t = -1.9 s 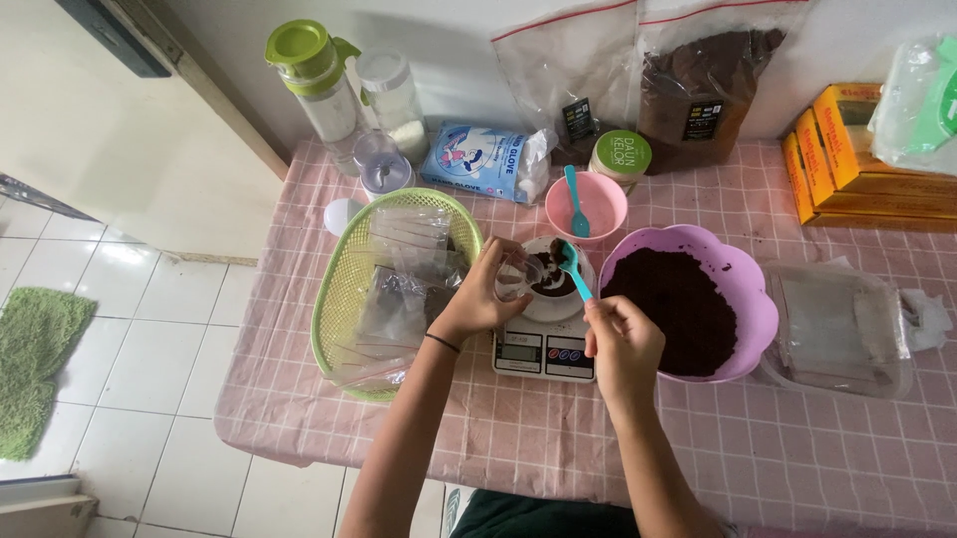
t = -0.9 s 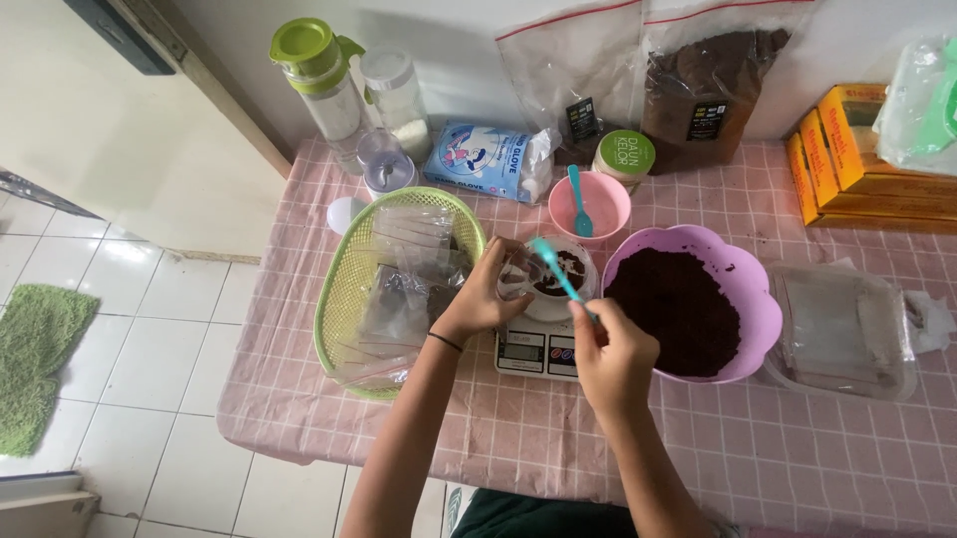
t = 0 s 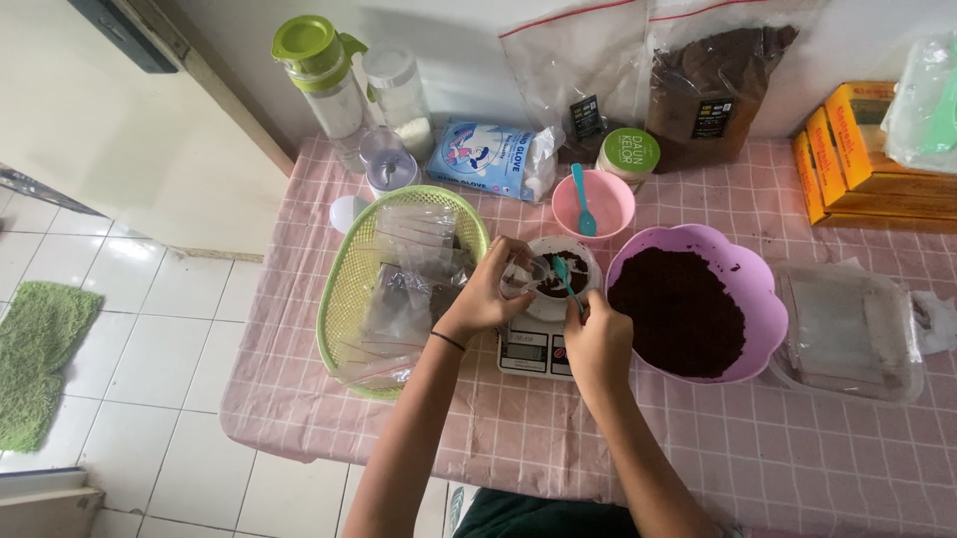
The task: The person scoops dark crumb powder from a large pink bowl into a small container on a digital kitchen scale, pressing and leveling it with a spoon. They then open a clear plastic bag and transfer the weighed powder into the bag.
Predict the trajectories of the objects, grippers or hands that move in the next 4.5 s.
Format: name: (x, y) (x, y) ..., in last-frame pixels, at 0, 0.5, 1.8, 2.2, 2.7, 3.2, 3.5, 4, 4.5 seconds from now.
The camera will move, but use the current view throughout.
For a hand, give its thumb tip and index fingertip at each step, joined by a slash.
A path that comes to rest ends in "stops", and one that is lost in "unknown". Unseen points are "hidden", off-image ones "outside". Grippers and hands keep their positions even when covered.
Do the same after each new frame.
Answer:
teal plastic spoon: (567, 281) (552, 294) (556, 290) (557, 283) (595, 247) (572, 279) (581, 247) (581, 281) (577, 276)
right hand: (575, 301)/(577, 316) (563, 305)/(566, 325) (570, 310)/(569, 327) (574, 291)/(578, 296) (617, 256)/(623, 257) (599, 285)/(596, 278) (613, 259)/(604, 256) (601, 290)/(608, 298) (586, 288)/(596, 300)

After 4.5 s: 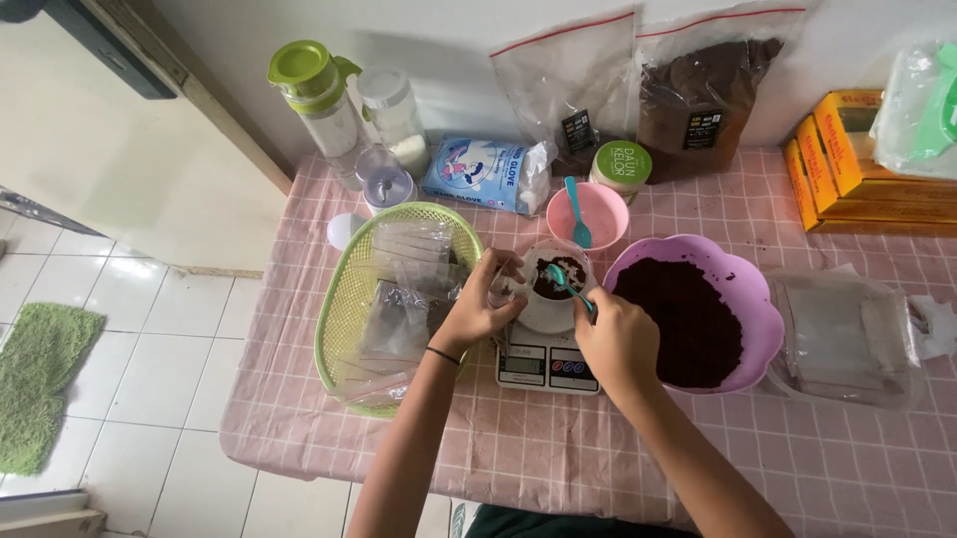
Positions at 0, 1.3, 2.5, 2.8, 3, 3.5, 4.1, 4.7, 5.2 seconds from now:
teal plastic spoon: (571, 290) (548, 300) (536, 301) (531, 302) (536, 303) (646, 284) (691, 317) (689, 322) (688, 327)
small clear plastic bag: (507, 288) (504, 291) (511, 290) (509, 291) (510, 292) (505, 283) (552, 304) (575, 327) (574, 309)
left hand: (527, 301)/(522, 267) (524, 301)/(521, 267) (532, 308)/(518, 263) (527, 307)/(519, 266) (527, 306)/(521, 266) (525, 291)/(519, 251) (571, 315)/(567, 269) (586, 333)/(585, 281) (577, 334)/(576, 239)
right hand: (580, 302)/(591, 314) (562, 319)/(553, 338) (553, 319)/(552, 337) (548, 325)/(549, 334) (551, 324)/(553, 327) (660, 290)/(665, 292) (685, 314)/(690, 317) (642, 329)/(662, 300) (572, 348)/(587, 325)

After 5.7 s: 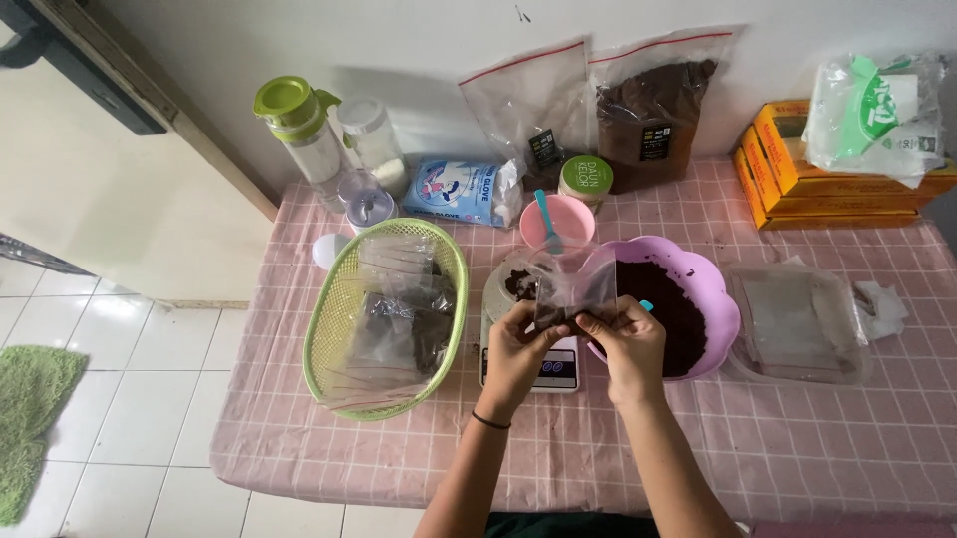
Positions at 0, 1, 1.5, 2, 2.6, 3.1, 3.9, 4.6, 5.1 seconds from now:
teal plastic spoon: (644, 305) hidden hidden hidden (639, 310) (671, 299) (646, 319) (618, 348) (623, 336)
small clear plastic bag: (571, 293) (592, 298) (575, 310) (592, 324) (573, 319) (587, 321) (610, 329) (603, 343) (609, 343)
left hand: (571, 325)/(559, 315) (595, 339)/(572, 321) (539, 308)/(550, 305) (552, 312)/(562, 313) (522, 310)/(539, 307) (528, 314)/(543, 301) (548, 314)/(561, 299) (552, 319)/(579, 304) (548, 316)/(586, 300)
right hand: (575, 313)/(592, 313) (598, 295)/(601, 288) (609, 298)/(631, 267) (628, 290)/(640, 301) (631, 313)/(634, 309) (691, 300)/(696, 297) (678, 311)/(685, 303) (631, 345)/(636, 338) (653, 331)/(658, 328)

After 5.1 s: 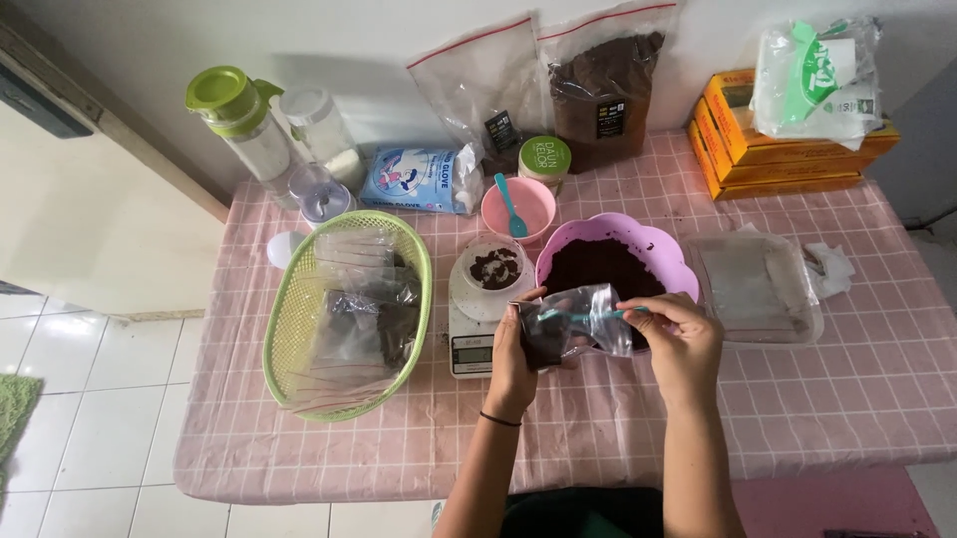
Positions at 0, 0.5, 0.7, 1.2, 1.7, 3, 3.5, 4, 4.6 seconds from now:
teal plastic spoon: (586, 317) (591, 322) (593, 324) (592, 306) (599, 311) (590, 336) (593, 335) (593, 335) (605, 341)
left hand: (511, 302)/(547, 283) (527, 305)/(551, 303) (522, 303)/(545, 303) (531, 314)/(553, 318) (529, 318)/(549, 315) (533, 313)/(559, 299) (525, 319)/(540, 307) (527, 315)/(542, 302) (532, 315)/(546, 297)
right hand: (615, 309)/(620, 306) (615, 316)/(618, 307) (622, 313)/(626, 307) (614, 303)/(623, 290) (622, 303)/(635, 294) (625, 322)/(626, 312) (623, 321)/(626, 316) (629, 324)/(630, 316) (633, 339)/(643, 322)

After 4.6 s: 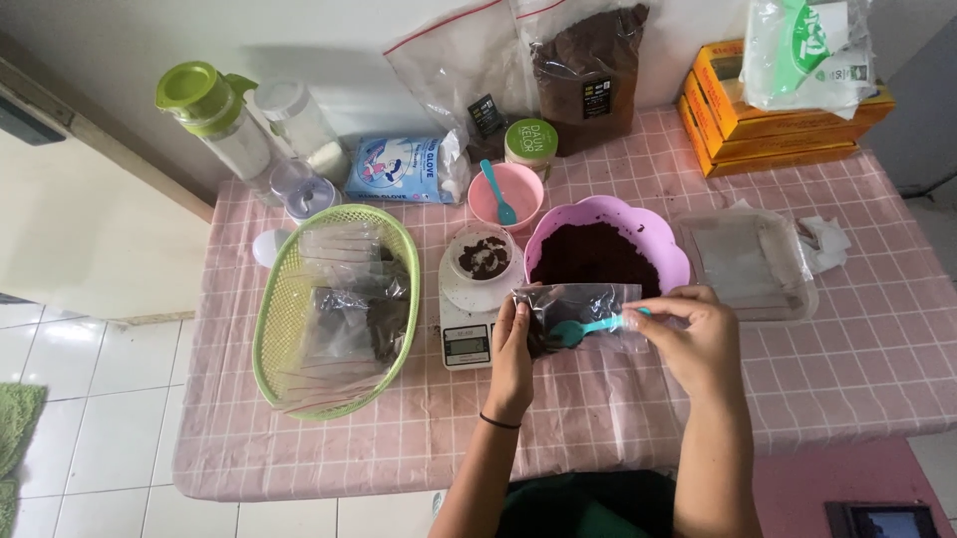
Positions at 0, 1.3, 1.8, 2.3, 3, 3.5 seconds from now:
teal plastic spoon: (595, 326) (582, 302) (602, 299) (615, 299) (595, 306) (596, 323)
right hand: (623, 323)/(633, 305) (613, 306)/(621, 297) (633, 292)/(642, 285) (641, 296)/(651, 284) (622, 307)/(630, 295) (619, 317)/(629, 305)

